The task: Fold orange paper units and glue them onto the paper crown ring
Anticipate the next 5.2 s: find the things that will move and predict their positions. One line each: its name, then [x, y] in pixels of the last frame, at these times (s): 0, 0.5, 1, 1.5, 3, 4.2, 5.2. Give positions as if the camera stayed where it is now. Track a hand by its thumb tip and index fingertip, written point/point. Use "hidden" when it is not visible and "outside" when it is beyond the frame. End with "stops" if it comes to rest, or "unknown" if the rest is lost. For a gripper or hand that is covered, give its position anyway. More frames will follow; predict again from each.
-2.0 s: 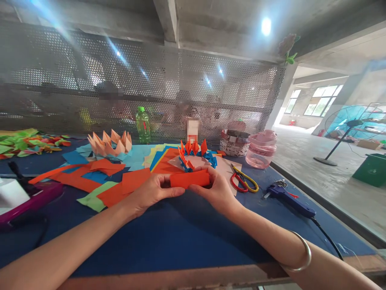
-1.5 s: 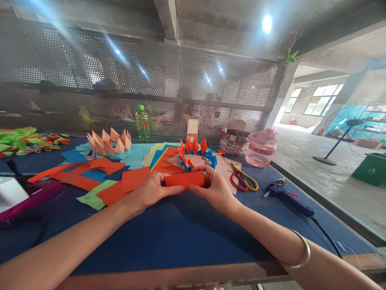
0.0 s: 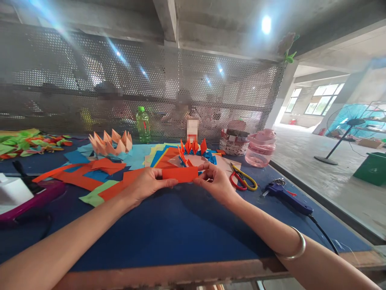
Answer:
orange paper square: [180, 175] [180, 174] [183, 178] [181, 183] [186, 177] [178, 175] [182, 185]
left hand: [180, 181]/[176, 182] [179, 181]/[176, 183] [182, 185]/[180, 184] [185, 190]/[186, 183] [176, 177]/[176, 176] [178, 182]/[176, 183] [176, 171]/[181, 178]
right hand: [192, 179]/[197, 171] [193, 179]/[197, 171] [189, 183]/[187, 180] [185, 192]/[186, 185] [192, 184]/[193, 174] [199, 173]/[196, 172] [194, 186]/[190, 181]

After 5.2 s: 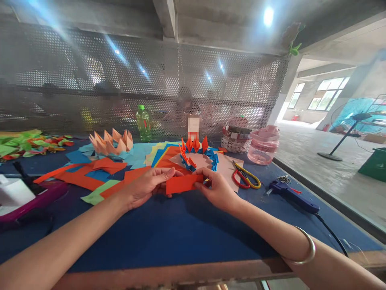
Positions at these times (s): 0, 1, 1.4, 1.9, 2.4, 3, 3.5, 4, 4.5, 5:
orange paper square: [184, 184] [183, 189] [182, 181] [185, 177] [185, 177] [186, 172] [187, 172] stops
left hand: [178, 170]/[183, 176] [185, 194]/[189, 187] [184, 187]/[188, 177] [185, 193]/[191, 178] [190, 191]/[191, 180] [188, 188]/[188, 177] [189, 189]/[188, 177] [189, 185]/[188, 187] [189, 190]/[184, 195] [190, 189]/[184, 194]
right hand: [196, 185]/[192, 179] [197, 188]/[185, 171] [185, 199]/[181, 194] [189, 188]/[191, 188] [190, 188]/[194, 192] [186, 187]/[191, 181] [186, 186]/[184, 188] [189, 185]/[188, 191] [188, 187]/[186, 191] [189, 186]/[189, 190]

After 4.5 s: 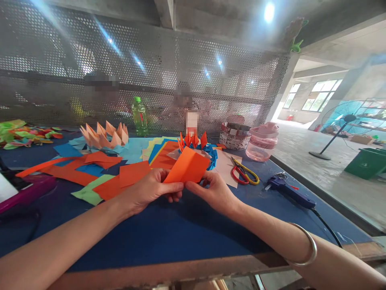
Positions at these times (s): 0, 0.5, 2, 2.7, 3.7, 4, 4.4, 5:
left hand: [189, 186]/[183, 191] [189, 185]/[183, 190] [191, 188]/[187, 190] [177, 178]/[190, 177] [187, 180]/[182, 180] [188, 179]/[177, 177] [187, 181]/[178, 177] [187, 183]/[178, 176]
right hand: [188, 183]/[185, 187] [189, 181]/[188, 185] [192, 177]/[190, 179] [193, 177]/[196, 176] [188, 181]/[188, 190] [187, 185]/[186, 193] stops

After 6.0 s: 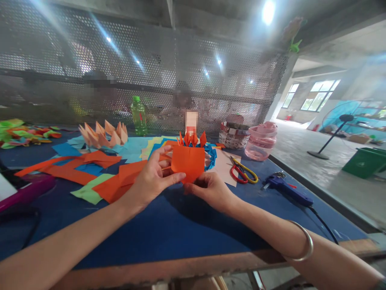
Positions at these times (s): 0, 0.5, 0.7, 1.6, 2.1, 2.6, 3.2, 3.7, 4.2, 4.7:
left hand: [188, 175]/[178, 151] [188, 181]/[187, 181] [188, 180]/[185, 183] [187, 179]/[185, 181] [186, 178]/[183, 181] [188, 179]/[183, 182] [188, 175]/[183, 180] [187, 176]/[183, 180] [188, 176]/[187, 176] [188, 176]/[188, 175]
right hand: [184, 186]/[185, 195] [183, 190]/[182, 192] [183, 189]/[181, 193] [182, 187]/[183, 197] [184, 183]/[182, 196] [180, 187]/[181, 195] [185, 183]/[184, 192] [183, 183]/[184, 194] [192, 174]/[199, 159] [191, 175]/[190, 168]

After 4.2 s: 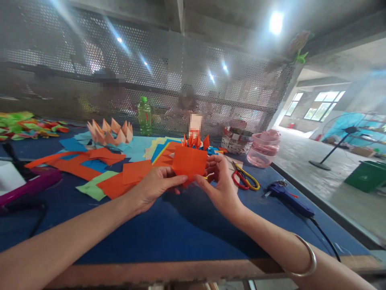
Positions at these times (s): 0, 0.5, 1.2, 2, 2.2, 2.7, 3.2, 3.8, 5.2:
orange paper square: [189, 163] [188, 164] [191, 167] [191, 167] [192, 167] [196, 172] [199, 170] stops
left hand: [191, 178]/[190, 179] [192, 179]/[191, 178] [194, 184]/[192, 184] [193, 186]/[192, 186] [194, 185]/[193, 184] [194, 190]/[193, 191] [198, 192]/[195, 192] [197, 195]/[193, 193] [193, 173]/[188, 181]
right hand: [195, 177]/[203, 163] [194, 178]/[193, 171] [193, 177]/[198, 183] [194, 178]/[199, 185] [193, 179]/[202, 172] [189, 181]/[189, 182] [193, 178]/[193, 182] [192, 178]/[191, 178] [192, 178]/[191, 178]

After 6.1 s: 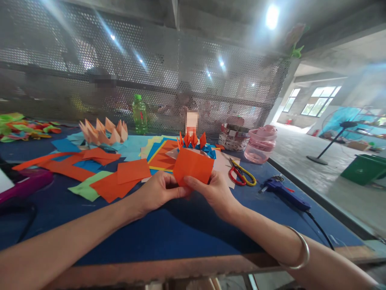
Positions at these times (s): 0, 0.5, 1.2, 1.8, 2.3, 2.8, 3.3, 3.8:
orange paper square: [192, 169] [197, 170] [197, 169] [182, 166] stops
left hand: [194, 192]/[191, 197] [191, 186]/[184, 194] [190, 180]/[188, 182] [177, 166]/[175, 167] [176, 164]/[177, 163] [185, 174]/[181, 169] [188, 180]/[188, 172] [188, 180]/[187, 172]
right hand: [186, 178]/[186, 182] [190, 174]/[189, 171] [191, 173]/[191, 174] [199, 178]/[188, 172] [186, 184]/[178, 182] [186, 179]/[188, 182] [188, 176]/[193, 180] [188, 178]/[197, 169]

